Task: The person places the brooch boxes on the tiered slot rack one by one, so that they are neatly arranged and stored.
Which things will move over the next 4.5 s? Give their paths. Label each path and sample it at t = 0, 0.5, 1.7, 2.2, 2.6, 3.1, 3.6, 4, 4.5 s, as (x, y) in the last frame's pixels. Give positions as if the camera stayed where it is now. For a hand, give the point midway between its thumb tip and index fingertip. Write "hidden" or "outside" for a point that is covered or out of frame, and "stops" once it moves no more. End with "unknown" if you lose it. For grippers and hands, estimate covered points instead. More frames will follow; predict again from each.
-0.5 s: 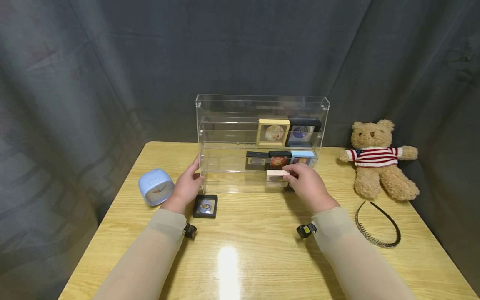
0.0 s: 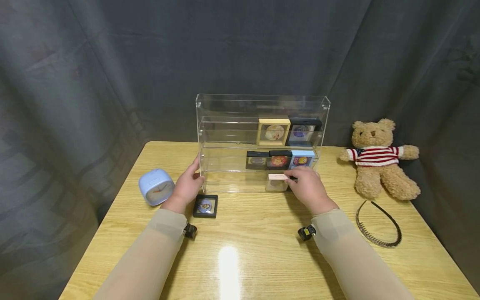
black box with blue brooch: (205, 207) (205, 207) (205, 207) (205, 206) (205, 206) (205, 206) (215, 206) (225, 201) (245, 173)
right hand: (288, 178) (283, 176) (209, 208) (210, 206) (211, 204) (210, 209) (220, 206) (232, 196) (255, 169)

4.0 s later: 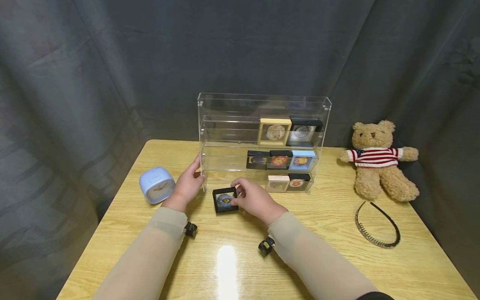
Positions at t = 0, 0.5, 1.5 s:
black box with blue brooch: (226, 200) (246, 173) (258, 180)
right hand: (232, 196) (256, 168) (268, 175)

